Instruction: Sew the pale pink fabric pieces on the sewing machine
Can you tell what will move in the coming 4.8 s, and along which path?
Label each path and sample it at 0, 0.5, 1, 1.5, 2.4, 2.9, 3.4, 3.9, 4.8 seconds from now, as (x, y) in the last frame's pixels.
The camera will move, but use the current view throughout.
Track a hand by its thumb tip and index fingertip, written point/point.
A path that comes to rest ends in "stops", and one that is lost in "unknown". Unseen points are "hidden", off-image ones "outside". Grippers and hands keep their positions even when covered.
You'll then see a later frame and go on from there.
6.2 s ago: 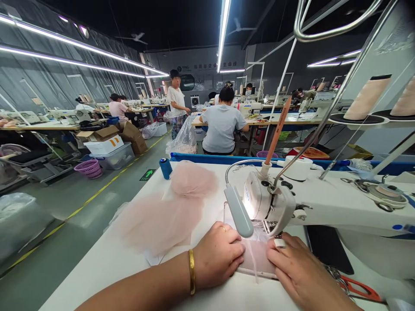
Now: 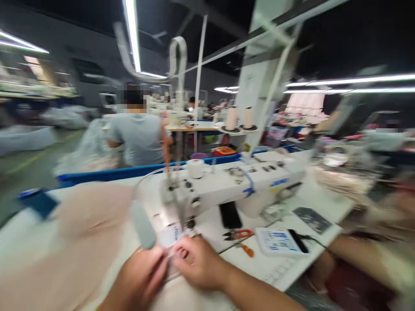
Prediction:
pale pink sheer fabric piece: (170, 263) (172, 281) (172, 283) (171, 285) (186, 310) (181, 285) (182, 272) (184, 270) (191, 258)
left hand: (167, 263)/(164, 275) (168, 270)/(170, 265) (166, 270)/(175, 262) (163, 267)/(167, 272) outside (173, 268)/(169, 282) (177, 267)/(175, 268) (179, 266)/(177, 262) (179, 258)/(181, 256)
right hand: (174, 264)/(173, 261) (178, 265)/(178, 276) (178, 263)/(176, 273) (177, 264)/(176, 273) unknown

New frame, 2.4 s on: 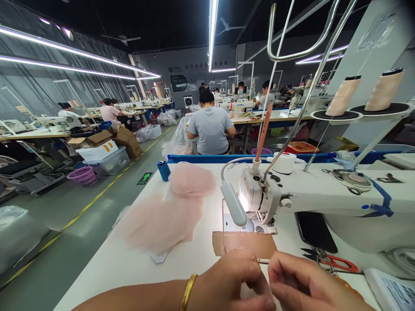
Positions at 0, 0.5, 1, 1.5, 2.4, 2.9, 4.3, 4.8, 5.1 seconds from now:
pale pink sheer fabric piece: (263, 285) (249, 262) (250, 252) (251, 250) (259, 244) (250, 245) (245, 243) (246, 239) (243, 239)
left hand: (268, 294)/(253, 295) (242, 243)/(239, 252) (246, 245)/(244, 244) (247, 245)/(245, 241) (246, 239)/(248, 238) (242, 253)/(239, 258) (238, 236)/(238, 237) (244, 243)/(234, 224) (254, 289)/(240, 263)

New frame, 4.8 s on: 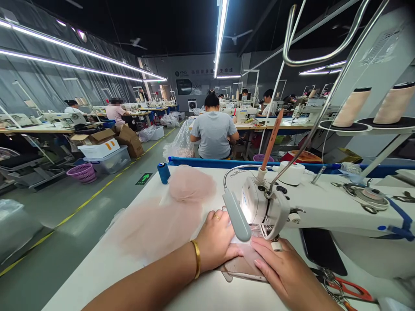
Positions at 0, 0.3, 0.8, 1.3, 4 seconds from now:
pale pink sheer fabric piece: (246, 251) (243, 252) (248, 258) (247, 256) (214, 265)
left hand: (244, 255)/(234, 233) (254, 310)/(240, 280) (249, 294)/(239, 280) (245, 273)/(239, 272) (223, 307)/outside
right hand: (261, 257)/(252, 244) (262, 268)/(246, 256) (268, 269)/(251, 261) (269, 264)/(249, 251) unknown

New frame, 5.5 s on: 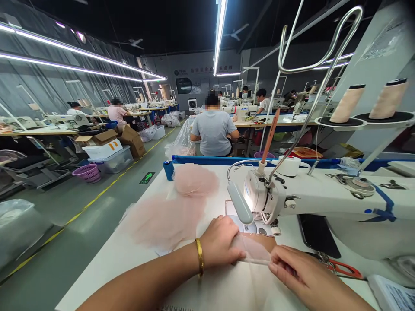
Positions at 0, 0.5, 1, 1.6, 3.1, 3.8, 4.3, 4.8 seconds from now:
pale pink sheer fabric piece: (253, 259) (243, 227) (249, 241) (249, 255) (250, 251) (252, 253) stops
right hand: (268, 265)/(277, 275) (244, 241)/(247, 233) (251, 238)/(254, 241) (251, 239)/(254, 252) (245, 240)/(252, 245) (253, 243)/(254, 252) stops

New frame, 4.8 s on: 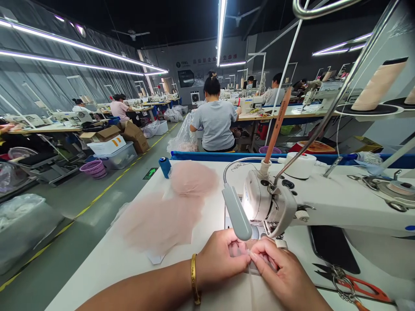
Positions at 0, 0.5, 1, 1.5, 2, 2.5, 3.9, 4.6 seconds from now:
right hand: (251, 252)/(254, 266) (254, 254)/(256, 267) (251, 252)/(251, 255) (253, 251)/(254, 260) (252, 250)/(252, 255) (254, 250)/(254, 263) (254, 256)/(257, 271) (254, 256)/(247, 253)

